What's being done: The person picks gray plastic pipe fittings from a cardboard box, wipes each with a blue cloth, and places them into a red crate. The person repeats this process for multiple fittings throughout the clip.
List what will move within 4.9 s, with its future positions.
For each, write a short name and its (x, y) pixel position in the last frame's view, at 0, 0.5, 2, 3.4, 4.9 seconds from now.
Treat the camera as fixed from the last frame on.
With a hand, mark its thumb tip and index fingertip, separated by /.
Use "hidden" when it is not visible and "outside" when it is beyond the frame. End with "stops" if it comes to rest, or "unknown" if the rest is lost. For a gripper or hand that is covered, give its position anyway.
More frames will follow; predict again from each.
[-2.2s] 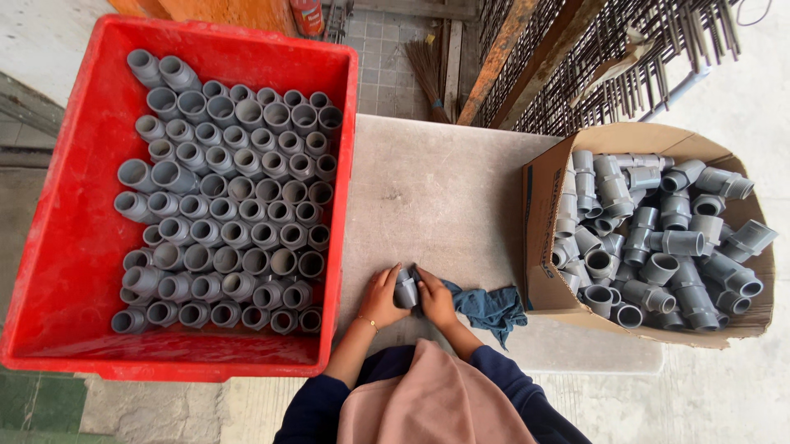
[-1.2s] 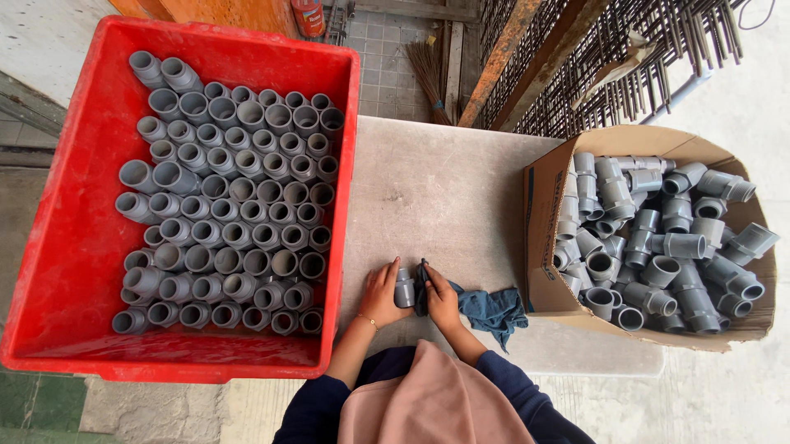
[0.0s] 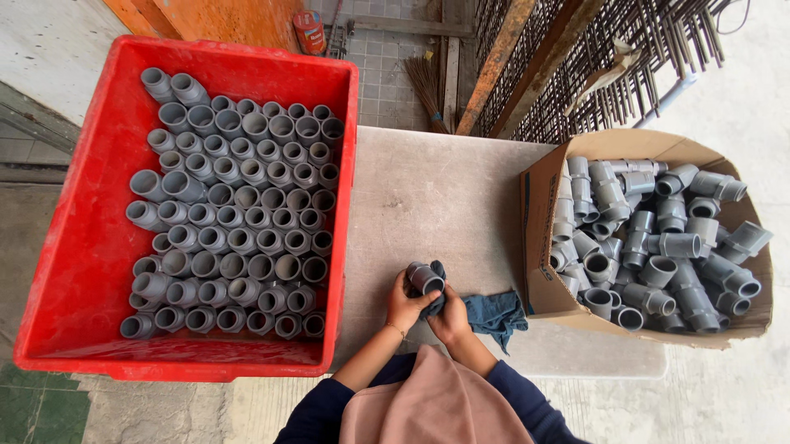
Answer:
gray plastic pipe fitting: (425, 279) (413, 274) (221, 100) (210, 98) (210, 98)
blue cloth: (486, 312) (488, 313) hidden (468, 311) (477, 304)
left hand: (440, 298)/(417, 269) (426, 293)/(397, 253) (217, 140)/(208, 92) (418, 265)/(441, 233) (538, 332)/(524, 337)
right hand: (443, 278)/(431, 277) (433, 290)/(433, 282) (219, 114)/(212, 82) (438, 315)/(451, 294) (550, 315)/(539, 308)

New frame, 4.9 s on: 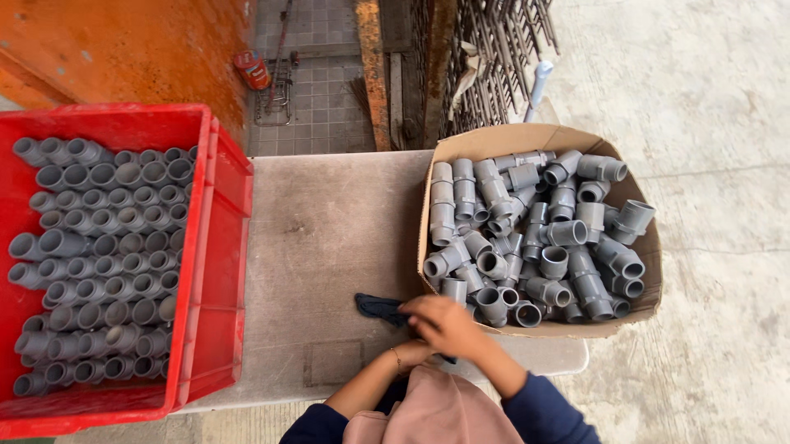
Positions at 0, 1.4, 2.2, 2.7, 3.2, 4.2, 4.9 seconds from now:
gray plastic pipe fitting: (453, 291) (407, 270) (313, 319) (309, 321) (310, 320) (313, 319) (320, 318)
blue cloth: (393, 313) (418, 329) (413, 330) (385, 331) (385, 328) (389, 331) (397, 327)
left hand: (450, 334)/(444, 340) (411, 294)/(406, 243) (322, 347)/(314, 296) (319, 344)/(318, 299) (321, 344)/(316, 299) (331, 340)/(318, 297) (335, 338)/(312, 300)
right hand: (412, 319)/(401, 313) (402, 282)/(409, 236) (357, 314)/(354, 292) (323, 317)/(321, 296) (329, 319)/(317, 302) (335, 324)/(318, 312) (337, 304)/(330, 292)

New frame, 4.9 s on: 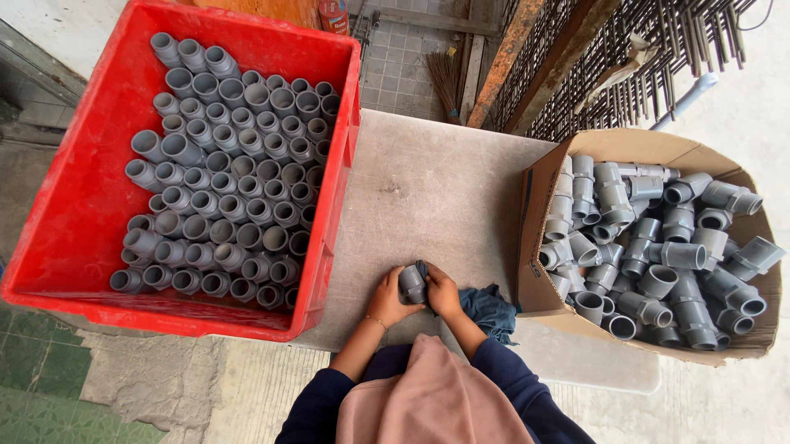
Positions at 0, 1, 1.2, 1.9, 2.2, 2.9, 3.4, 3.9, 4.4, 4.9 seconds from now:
left hand: (421, 308)/(404, 265) (414, 311)/(408, 266) (415, 311)/(407, 267) (415, 308)/(403, 268) (417, 310)/(401, 269) (415, 310)/(402, 269) (413, 311)/(403, 269) (411, 310)/(401, 269) (409, 310)/(402, 269) (405, 310)/(402, 271)
right hand: (427, 275)/(421, 261) (434, 306)/(416, 294) (436, 306)/(417, 294) (427, 305)/(410, 283) (434, 303)/(424, 278) (428, 305)/(410, 282) (428, 311)/(405, 289) (421, 304)/(401, 286) (415, 310)/(403, 297) (408, 304)/(402, 298)

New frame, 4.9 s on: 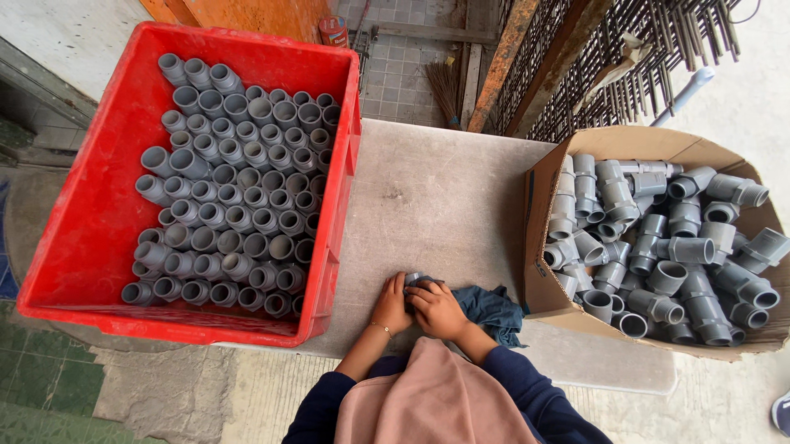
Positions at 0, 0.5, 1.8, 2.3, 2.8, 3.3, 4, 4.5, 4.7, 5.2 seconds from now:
right hand: (413, 306)/(407, 299) (438, 308)/(432, 305) (425, 311)/(422, 300) (438, 299)/(440, 295) (429, 298)/(426, 292) (423, 300)/(415, 285) (421, 307)/(409, 287) (435, 298)/(421, 281) (415, 309)/(406, 291) (417, 302)/(416, 296)

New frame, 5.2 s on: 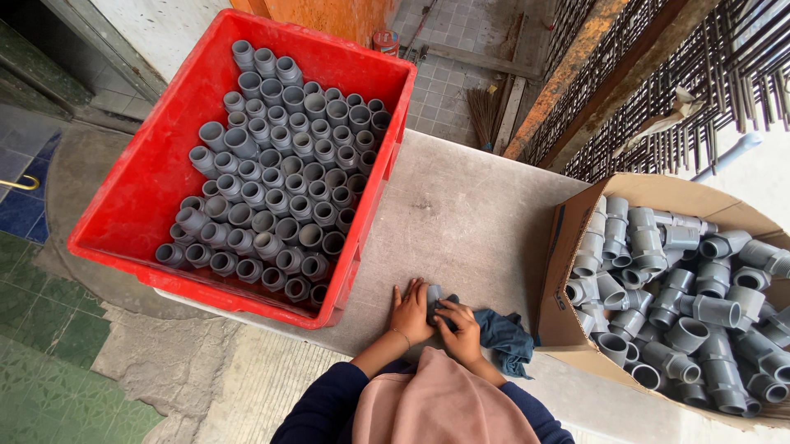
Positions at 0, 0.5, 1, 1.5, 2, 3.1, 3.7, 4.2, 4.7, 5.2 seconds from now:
right hand: (434, 315)/(434, 309) (438, 314)/(433, 301) (442, 314)/(442, 305) (446, 309)/(443, 299) (448, 310)/(445, 294) (443, 307)/(445, 283) (445, 309)/(430, 287) (447, 297)/(436, 279) (446, 303)/(437, 286) (446, 303)/(436, 287)

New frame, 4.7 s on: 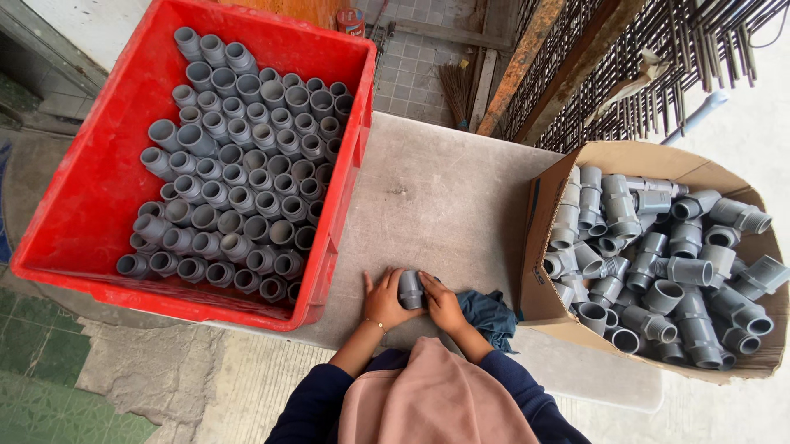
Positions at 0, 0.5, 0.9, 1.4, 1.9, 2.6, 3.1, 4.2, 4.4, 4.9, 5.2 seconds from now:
left hand: (424, 313)/(406, 267) (416, 317)/(401, 266) (409, 311)/(395, 269) (409, 310)/(401, 260) (406, 307)/(392, 270) (406, 307)/(401, 262) (408, 303)/(398, 262) (415, 314)/(398, 263) stops
right hand: (427, 289)/(417, 272) (427, 289)/(415, 274) (424, 310)/(405, 298) (422, 310)/(403, 302) (417, 308)/(399, 302) (417, 306)/(404, 300) (416, 304)/(403, 297) (418, 302)/(406, 286) (423, 297)/(409, 280) (418, 294)/(409, 273) (426, 308)/(410, 298)

